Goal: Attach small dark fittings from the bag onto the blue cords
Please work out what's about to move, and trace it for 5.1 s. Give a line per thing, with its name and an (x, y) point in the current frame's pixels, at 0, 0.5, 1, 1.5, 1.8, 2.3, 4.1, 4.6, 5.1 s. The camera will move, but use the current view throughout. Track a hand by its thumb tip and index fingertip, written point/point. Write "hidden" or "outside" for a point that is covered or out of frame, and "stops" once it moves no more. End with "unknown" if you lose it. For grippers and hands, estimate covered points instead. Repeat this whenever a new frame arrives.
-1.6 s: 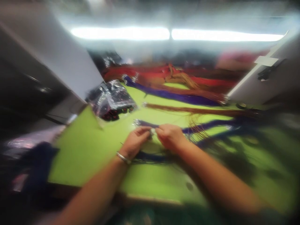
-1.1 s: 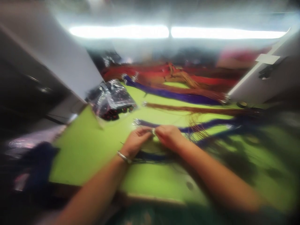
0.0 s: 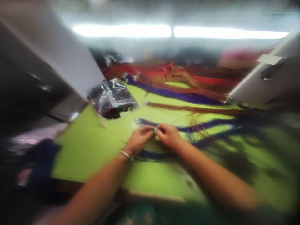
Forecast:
small dark fitting: (155, 131) (190, 120) hidden hidden hidden hidden hidden hidden hidden
left hand: (155, 132)/(156, 128) (159, 140)/(158, 127) (147, 128)/(150, 122) (129, 118)/(131, 119) (141, 132)/(141, 133) (140, 124)/(137, 126) unknown
right hand: (158, 131)/(157, 132) (193, 124)/(190, 123) unknown

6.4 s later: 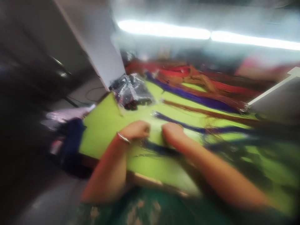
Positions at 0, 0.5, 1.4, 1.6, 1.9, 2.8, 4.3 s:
small dark fitting: hidden hidden (150, 106) (160, 118) (164, 123) (164, 125) (164, 126)
left hand: (148, 136)/(148, 136) (139, 108)/(137, 107) (150, 110)/(151, 103) (160, 121)/(161, 115) (163, 125)/(164, 120) (166, 128)/(165, 122) (166, 127)/(164, 123)
right hand: (163, 134)/(163, 135) (166, 125)/(163, 127) (170, 123)/(170, 127) (171, 125)/(171, 128) (170, 129)/(169, 133) stops

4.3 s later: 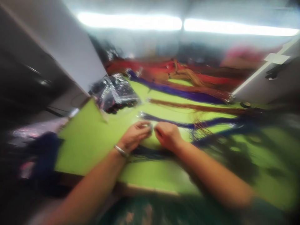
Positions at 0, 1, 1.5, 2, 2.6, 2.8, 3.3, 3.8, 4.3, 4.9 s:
small dark fitting: (150, 128) (158, 137) (153, 132) (147, 127) (148, 125) (149, 125) (152, 129) (151, 129) (152, 130) (150, 127)
left hand: (152, 129)/(150, 124) (156, 141)/(158, 136) (154, 135)/(155, 130) (149, 130)/(151, 124) (150, 127)/(150, 120) (150, 127)/(150, 121) (153, 130)/(152, 125) stops
right hand: (157, 129)/(158, 132) (157, 119)/(158, 120) (161, 112)/(160, 115) unknown

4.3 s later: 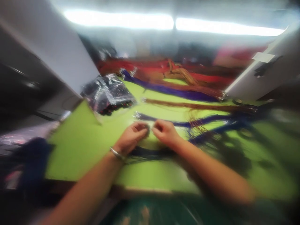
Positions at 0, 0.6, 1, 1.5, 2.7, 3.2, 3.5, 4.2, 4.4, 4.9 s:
small dark fitting: (148, 130) (146, 127) (145, 127) (145, 127) (143, 123) (144, 125) (144, 126) (146, 128) (146, 128) (149, 130)
left hand: (149, 131)/(148, 125) (148, 129)/(147, 123) (146, 128)/(146, 123) (146, 128)/(146, 123) (144, 126)/(144, 119) (145, 127)/(145, 121) (145, 128)/(145, 122) (147, 129)/(147, 123) (147, 130)/(147, 123) (149, 132)/(149, 126)
right hand: (154, 129)/(154, 132) (156, 119)/(155, 120) (172, 109)/(172, 111) (163, 110)/(164, 113) (154, 124)/(151, 127) (154, 125)/(152, 128) (154, 125)/(152, 127) (152, 126)/(151, 130) (154, 127)/(152, 131) (154, 128)/(153, 132)

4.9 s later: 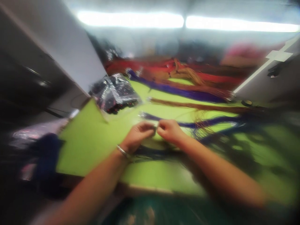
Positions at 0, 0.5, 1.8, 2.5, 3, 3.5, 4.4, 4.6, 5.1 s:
small dark fitting: hidden hidden hidden hidden hidden hidden (121, 129) (122, 126) (131, 118)
dark blue cord bundle: (172, 154) (172, 154) (202, 150) (154, 145) (158, 141) stops
left hand: (154, 132)/(155, 126) (176, 161)/(177, 136) (176, 164)/(180, 147) (105, 115)/(111, 117) (126, 98)/(120, 94) unknown

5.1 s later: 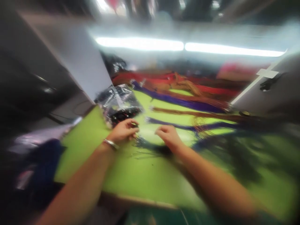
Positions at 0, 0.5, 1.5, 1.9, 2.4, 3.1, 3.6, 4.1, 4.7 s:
small dark fitting: (135, 126) (144, 129) (150, 130) (152, 131) (152, 133) (152, 133) (151, 133) (147, 132) (147, 131)
left hand: (141, 129)/(139, 124) (148, 130)/(147, 127) (149, 133)/(152, 125) (150, 135)/(152, 125) (151, 135)/(154, 127) (152, 134)/(154, 127) (151, 135)/(154, 128) (149, 134)/(152, 129) (148, 134)/(151, 129)
right hand: (156, 133)/(157, 137) (157, 133)/(158, 138) (157, 134)/(157, 138) (158, 136)/(158, 140) (158, 138)/(160, 141) (157, 136)/(159, 140) (156, 135)/(158, 140) (156, 120)/(157, 121) (155, 120)/(156, 121)

